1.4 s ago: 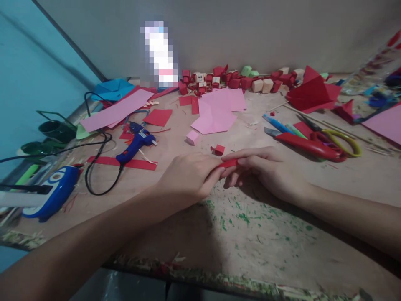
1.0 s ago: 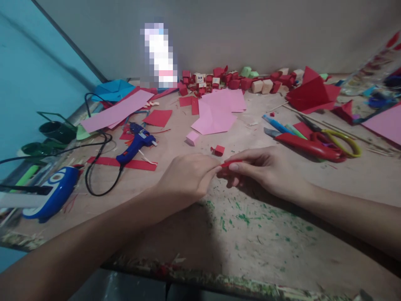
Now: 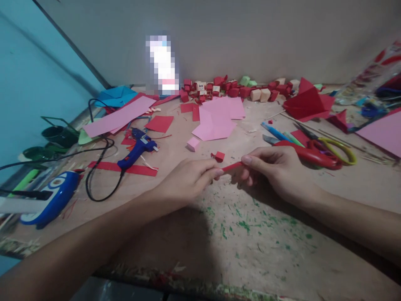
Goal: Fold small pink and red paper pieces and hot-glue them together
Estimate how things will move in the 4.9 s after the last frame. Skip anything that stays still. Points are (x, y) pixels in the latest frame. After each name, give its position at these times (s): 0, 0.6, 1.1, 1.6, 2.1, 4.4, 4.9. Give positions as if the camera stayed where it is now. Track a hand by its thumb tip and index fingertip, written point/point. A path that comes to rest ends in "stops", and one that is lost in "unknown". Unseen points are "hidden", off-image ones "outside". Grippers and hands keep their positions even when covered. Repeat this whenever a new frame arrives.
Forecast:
narrow red paper strip: (231, 167) (238, 153) (286, 225) (254, 200) (252, 191) (251, 161) (249, 164)
red-handled scissors: (313, 143) (313, 143) (313, 143) (313, 143) (313, 143) (276, 194) (273, 198)
left hand: (221, 170)/(214, 185) (211, 159)/(208, 176) (276, 218)/(263, 224) (251, 206)/(253, 210) (237, 189)/(236, 198) (241, 171)/(241, 186) (240, 172)/(239, 191)
right hand: (238, 157)/(244, 172) (293, 144)/(297, 169) (324, 234)/(312, 251) (266, 211)/(279, 226) (270, 202)/(288, 218) (254, 203)/(253, 203) (247, 208)/(278, 219)

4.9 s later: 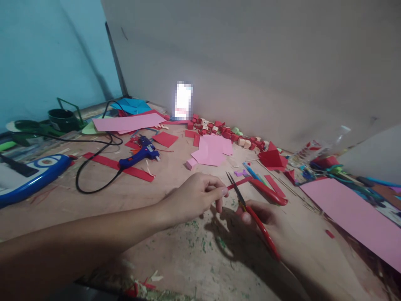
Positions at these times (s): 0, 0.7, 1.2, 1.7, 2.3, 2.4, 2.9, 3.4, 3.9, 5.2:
narrow red paper strip: (236, 185) (221, 199) (231, 214) (232, 212) (233, 231) (233, 229) (238, 224) (238, 225) (237, 231) (237, 227)
red-handled scissors: (248, 212) (280, 181) (280, 183) stops
left hand: (229, 189)/(225, 204) (228, 186)/(225, 192) (233, 212)/(231, 213) (231, 211)/(232, 215) (236, 232)/(232, 234) (237, 235)/(231, 231) (237, 228)/(239, 229) (238, 227)/(237, 233) (248, 238)/(233, 231) (234, 230)/(238, 235)
right hand: (234, 211)/(250, 227) (279, 185)/(279, 186) (268, 183)/(264, 184) (234, 213)/(229, 221) (240, 231)/(232, 234) (241, 235)/(233, 239) (247, 227)/(239, 230) (246, 230)/(240, 230) (248, 248)/(239, 243) (244, 230)/(237, 229)

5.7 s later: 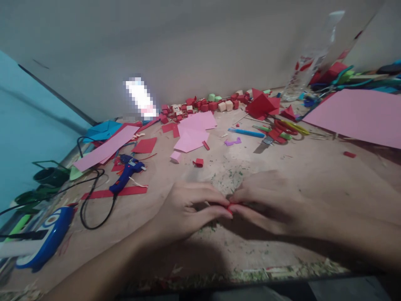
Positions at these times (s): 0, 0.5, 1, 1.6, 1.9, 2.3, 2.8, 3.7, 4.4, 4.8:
narrow red paper strip: (231, 208) (227, 203) (227, 205) (227, 205) (229, 205) (229, 200) (226, 194) stops
left hand: (231, 213)/(231, 211) (226, 208)/(229, 205) (228, 212)/(229, 208) (226, 207)/(223, 207) (226, 205)/(225, 207) (226, 204)/(230, 203) (226, 200)/(229, 196) (222, 197)/(228, 199) (226, 202)/(230, 202) (226, 200)/(230, 200)
right hand: (235, 208)/(231, 211) (238, 206)/(228, 210) (240, 208)/(229, 212) (234, 207)/(230, 212) (236, 209)/(229, 212) (238, 204)/(233, 210) (236, 202)/(226, 203) (234, 200)/(229, 203) stops

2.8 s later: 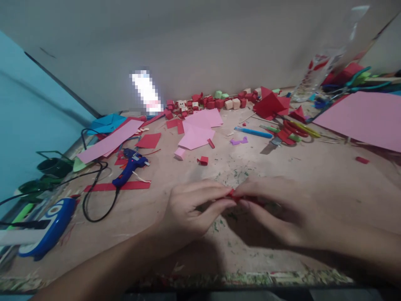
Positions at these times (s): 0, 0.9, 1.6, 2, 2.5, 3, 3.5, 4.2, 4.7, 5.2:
narrow red paper strip: (233, 195) (233, 197) (236, 197) (235, 196) (234, 203) (234, 205) (233, 201) (233, 200) (233, 200) (234, 194)
left hand: (233, 201)/(237, 197) (228, 197)/(236, 199) (233, 202)/(237, 202) (233, 201)/(237, 201) (232, 206)/(239, 208) (235, 209)/(237, 199) (232, 205)/(236, 203) (229, 202)/(234, 204) (232, 201)/(230, 202) (229, 198)/(235, 194)

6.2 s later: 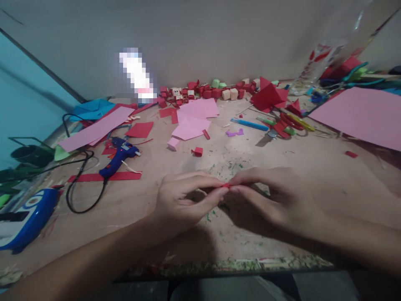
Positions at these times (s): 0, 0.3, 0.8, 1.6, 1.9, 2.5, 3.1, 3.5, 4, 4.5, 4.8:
narrow red paper strip: (226, 186) (226, 187) (226, 187) (226, 187) (227, 189) (229, 192) (227, 195) (224, 193) (225, 193) (226, 187) (226, 183)
left hand: (224, 189)/(227, 188) (223, 190)/(226, 188) (226, 192)/(227, 191) (226, 192)/(227, 191) (225, 195)/(228, 193) (227, 198)/(230, 197) (230, 201)/(232, 196) (226, 196)/(227, 194) (230, 197)/(226, 193) (227, 192)/(226, 188) (225, 186)/(228, 184)
right hand: (234, 187)/(229, 189) (235, 189)/(228, 190) (234, 192)/(230, 192) (236, 189)/(230, 193) (234, 190)/(229, 193) (237, 190)/(232, 194) (232, 191)/(228, 195) (232, 192)/(223, 197) (230, 194)/(228, 198) (232, 191)/(229, 196) (233, 186)/(229, 191)

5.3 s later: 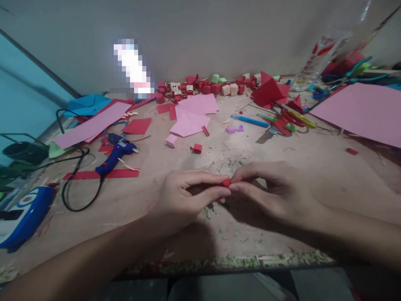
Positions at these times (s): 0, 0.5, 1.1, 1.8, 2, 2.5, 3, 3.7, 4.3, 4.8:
narrow red paper strip: (226, 183) (224, 182) (222, 178) (225, 181) (225, 180) (224, 177) (230, 162) (232, 155) (228, 168) (226, 172)
small pink paper cube: (172, 140) (172, 140) (172, 140) (172, 140) (172, 140) (172, 140) (172, 140) (194, 143) (222, 171) (221, 172)
left hand: (229, 191)/(231, 184) (224, 183)/(228, 183) (221, 179)/(227, 177) (224, 187)/(227, 180) (224, 185)/(225, 180) (223, 182)/(222, 177) (195, 156)/(207, 144) (198, 144)/(198, 135) (226, 174)/(223, 163) (224, 174)/(222, 164)
right hand: (232, 183)/(232, 189) (230, 184)/(228, 189) (230, 184)/(225, 190) (227, 179)/(227, 187) (227, 176)/(226, 179) (228, 177)/(225, 178) (230, 163)/(231, 164) (235, 156)/(238, 159) (231, 173)/(227, 174) (231, 175)/(225, 178)

